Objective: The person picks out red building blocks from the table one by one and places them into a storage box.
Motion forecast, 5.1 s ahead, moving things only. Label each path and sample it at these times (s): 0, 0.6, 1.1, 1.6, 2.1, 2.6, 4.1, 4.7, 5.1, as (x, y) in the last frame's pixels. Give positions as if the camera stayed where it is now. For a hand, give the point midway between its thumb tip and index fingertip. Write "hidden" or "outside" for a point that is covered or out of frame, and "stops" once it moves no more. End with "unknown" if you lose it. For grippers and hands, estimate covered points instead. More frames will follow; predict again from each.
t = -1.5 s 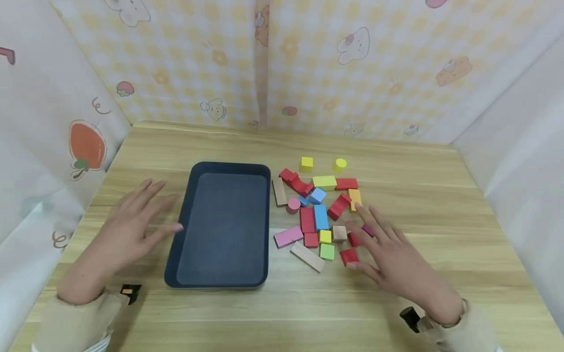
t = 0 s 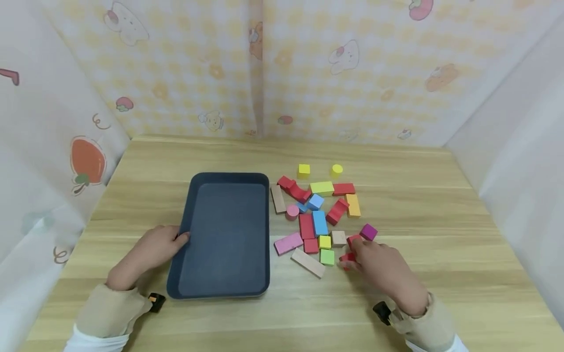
small red square block: (347, 258) (347, 260) (357, 256) (343, 241) (325, 234) (311, 219) (255, 188) (230, 185) (216, 183)
right hand: (345, 264) (342, 261) (354, 262) (341, 249) (328, 242) (310, 227) (253, 194) (228, 190) (214, 188)

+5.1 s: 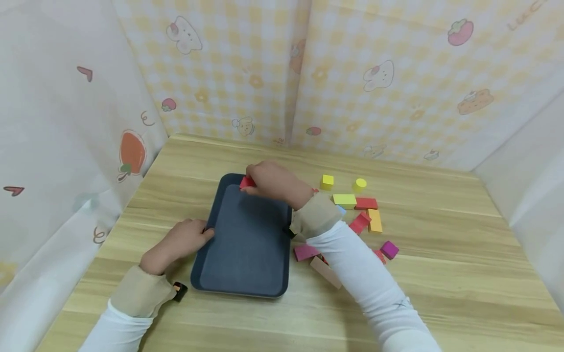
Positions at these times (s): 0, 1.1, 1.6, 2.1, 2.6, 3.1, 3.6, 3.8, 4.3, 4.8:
small red square block: (247, 183) (232, 192) stops
right hand: (243, 187) (231, 195) (230, 198) (229, 195) (230, 197) (226, 185) (251, 189) (264, 194) (282, 198) (306, 202)

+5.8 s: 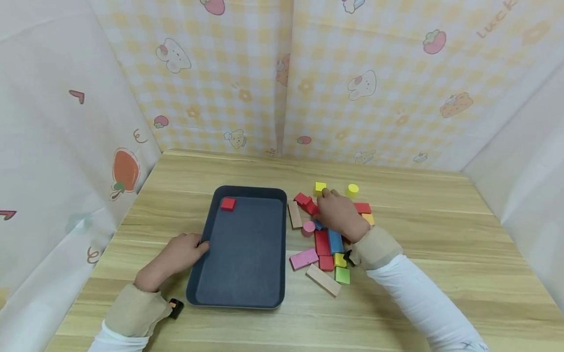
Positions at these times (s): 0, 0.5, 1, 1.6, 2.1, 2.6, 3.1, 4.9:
red arch block: (311, 207) (311, 207) (309, 208) (308, 201) (296, 194) (277, 195) (261, 197) (247, 205)
right hand: (315, 215) (313, 214) (314, 218) (312, 212) (301, 203) (281, 202) (265, 203) (251, 209)

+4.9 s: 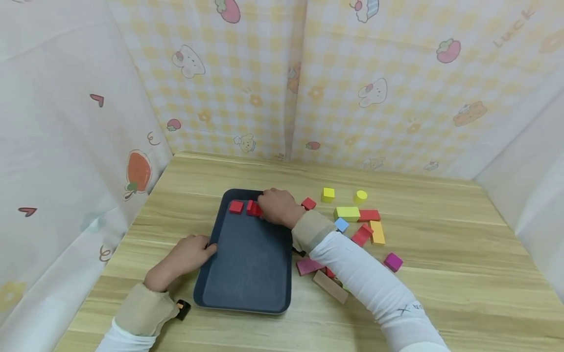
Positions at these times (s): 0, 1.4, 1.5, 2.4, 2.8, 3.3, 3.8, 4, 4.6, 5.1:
right hand: (259, 212) (258, 210) (258, 210) (281, 202) (309, 205) (336, 208) (340, 211) (331, 210) (309, 209) (306, 204)

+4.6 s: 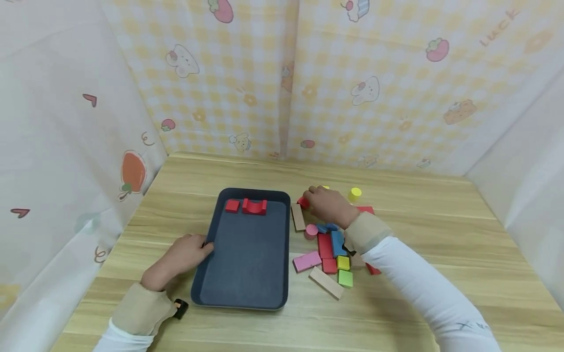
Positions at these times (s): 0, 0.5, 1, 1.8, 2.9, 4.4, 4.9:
small red square block: (303, 202) (302, 204) (302, 205) (302, 199) (278, 206) stops
right hand: (305, 206) (302, 201) (301, 203) (300, 200) (275, 207) (281, 200) (318, 197)

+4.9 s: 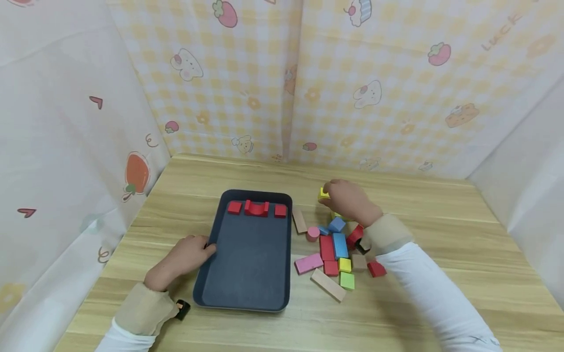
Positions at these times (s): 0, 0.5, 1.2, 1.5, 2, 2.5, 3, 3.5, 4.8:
red rectangular block: hidden hidden (362, 214) (362, 214) (363, 214) (363, 207) (344, 201) (315, 202) (244, 221)
right hand: (319, 199) (346, 205) (358, 216) (360, 219) (360, 220) (360, 215) (342, 208) (313, 208) (244, 224)

